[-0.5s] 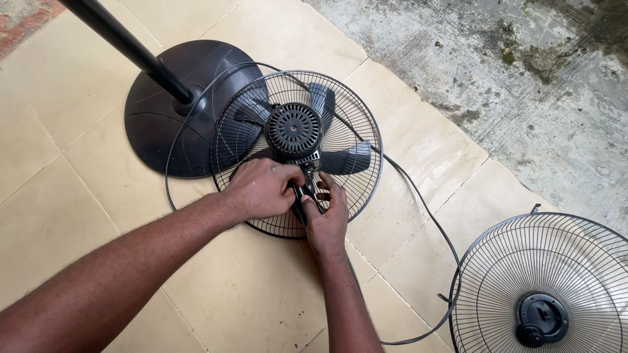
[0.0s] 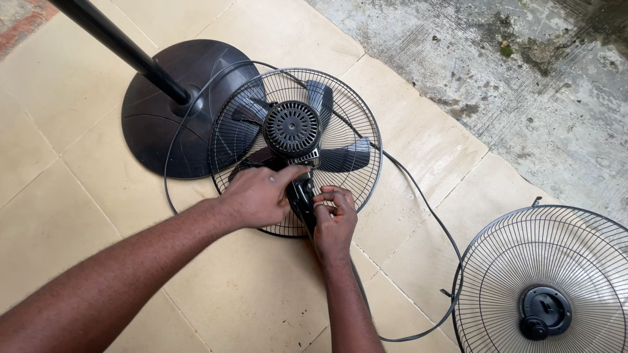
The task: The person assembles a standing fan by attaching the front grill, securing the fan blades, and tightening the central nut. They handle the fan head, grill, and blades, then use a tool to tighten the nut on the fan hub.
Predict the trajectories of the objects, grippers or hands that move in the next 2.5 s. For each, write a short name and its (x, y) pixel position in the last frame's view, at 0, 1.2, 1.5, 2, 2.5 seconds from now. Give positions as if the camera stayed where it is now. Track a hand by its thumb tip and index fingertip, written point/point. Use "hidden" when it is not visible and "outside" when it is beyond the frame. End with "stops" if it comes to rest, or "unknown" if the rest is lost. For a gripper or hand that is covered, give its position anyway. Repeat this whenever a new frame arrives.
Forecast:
small metal screw: (317, 203) (307, 199) (305, 196) hidden hidden
right hand: (320, 206)/(315, 201) (315, 209)/(311, 196) (313, 210)/(309, 196) (304, 195)/(308, 184) (302, 196)/(306, 186)

